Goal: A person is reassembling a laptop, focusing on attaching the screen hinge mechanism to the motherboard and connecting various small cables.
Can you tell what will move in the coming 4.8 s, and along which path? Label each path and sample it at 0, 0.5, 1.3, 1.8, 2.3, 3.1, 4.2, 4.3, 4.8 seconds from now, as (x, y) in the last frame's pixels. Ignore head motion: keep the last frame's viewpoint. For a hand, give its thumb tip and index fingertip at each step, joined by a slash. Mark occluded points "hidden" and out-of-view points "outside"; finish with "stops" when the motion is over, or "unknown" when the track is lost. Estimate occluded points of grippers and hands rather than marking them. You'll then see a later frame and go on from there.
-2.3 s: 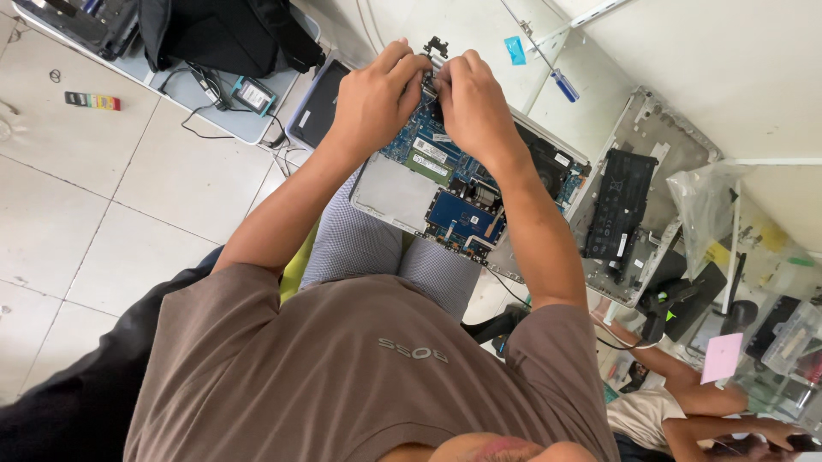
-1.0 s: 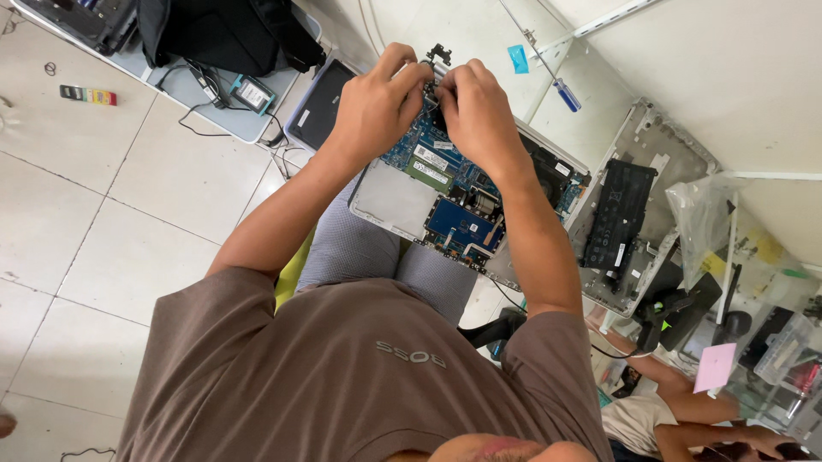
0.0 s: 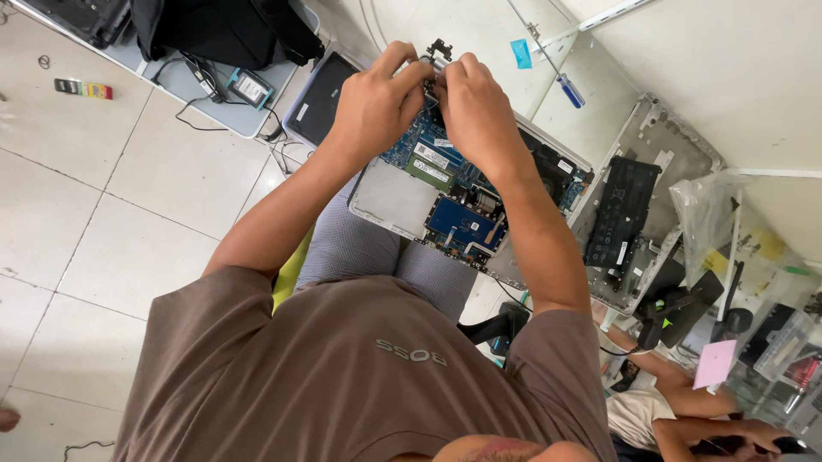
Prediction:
left hand: (420, 75)/(429, 77) (416, 81)/(426, 81) (419, 77)/(424, 74) (419, 82)/(426, 73) (412, 84)/(428, 77) (417, 76)/(426, 82) (421, 77)/(429, 79) (421, 78)/(427, 69) (423, 78)/(424, 59)
right hand: (439, 87)/(446, 89) (452, 94)/(445, 94) (442, 90)/(444, 88) (449, 90)/(436, 86) (450, 89)/(438, 86) (436, 89)/(447, 77) (452, 105)/(437, 83) (454, 102)/(434, 79) (462, 99)/(436, 74)

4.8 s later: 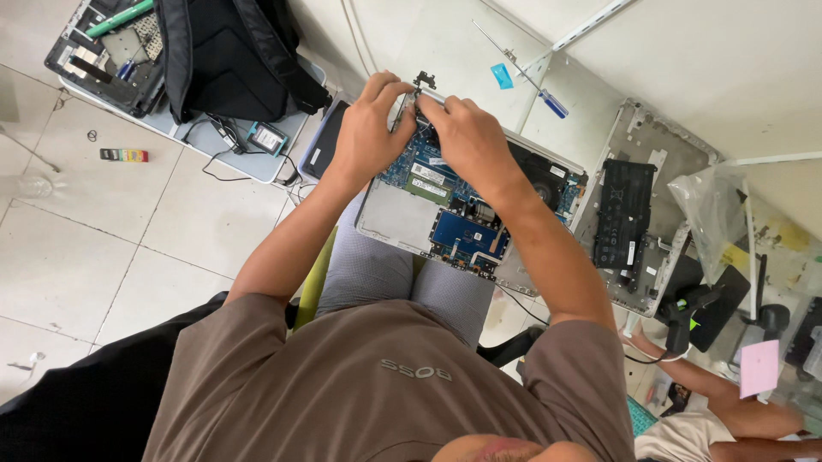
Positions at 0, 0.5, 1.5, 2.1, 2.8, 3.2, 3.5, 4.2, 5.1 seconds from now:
left hand: (411, 106)/(411, 90) (411, 105)/(417, 101) (412, 113)/(413, 99) (421, 128)/(403, 96) (420, 126)/(404, 94) (421, 124)/(414, 90) (419, 123)/(416, 94) (419, 122)/(415, 107) (419, 126)/(411, 107)
right hand: (450, 122)/(424, 103) (453, 117)/(426, 104) (422, 102)/(435, 105) (426, 97)/(441, 96) (427, 102)/(446, 92) (427, 101)/(436, 85) (427, 99)/(434, 86) (434, 112)/(431, 104) (429, 119)/(428, 115)

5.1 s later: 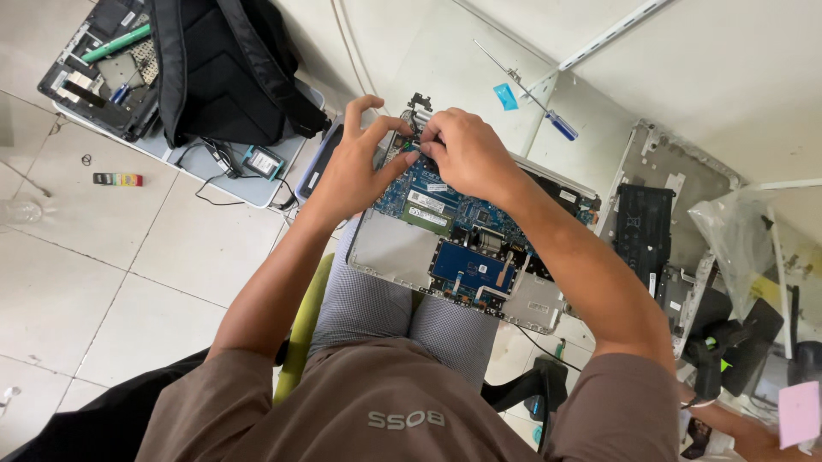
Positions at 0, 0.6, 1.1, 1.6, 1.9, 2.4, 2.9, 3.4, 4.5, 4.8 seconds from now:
left hand: (415, 154)/(406, 134) (414, 153)/(409, 134) (417, 156)/(402, 133) (413, 164)/(410, 124) (412, 161)/(412, 124) (413, 166)/(408, 129) (410, 161)/(407, 125) (410, 162)/(406, 125) (413, 167)/(402, 122) (416, 167)/(405, 117)
right hand: (427, 146)/(426, 142) (423, 142)/(422, 135) (422, 134)/(421, 129) (430, 128)/(431, 127) (426, 124)/(422, 117) (425, 126)/(416, 125) (423, 131)/(419, 126) (415, 130)/(411, 136) (425, 125)/(438, 121) (425, 126)/(439, 119)

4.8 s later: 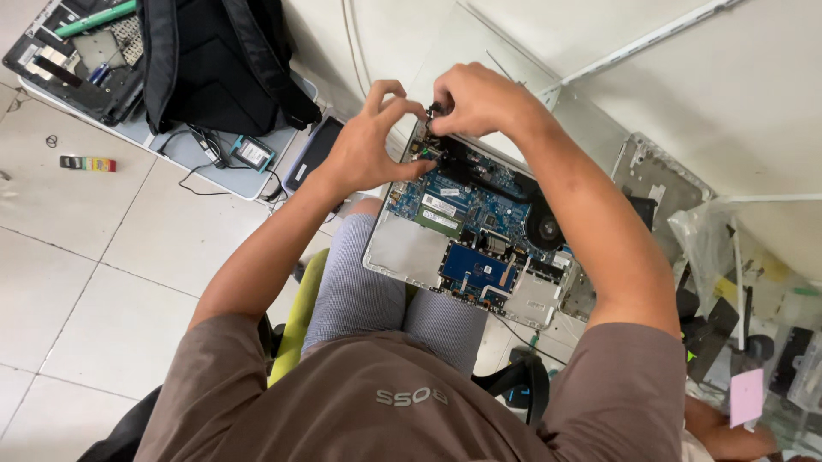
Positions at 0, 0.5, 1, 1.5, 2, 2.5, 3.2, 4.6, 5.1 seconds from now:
left hand: (430, 167)/(423, 117) (436, 156)/(415, 125) stops
right hand: (439, 127)/(452, 121) (440, 122)/(449, 131) (446, 122)/(462, 127) (448, 125)/(444, 117) (450, 122)/(442, 120) (435, 127)/(446, 134) (446, 132)/(466, 133) (444, 133)/(437, 136) (445, 127)/(441, 106)

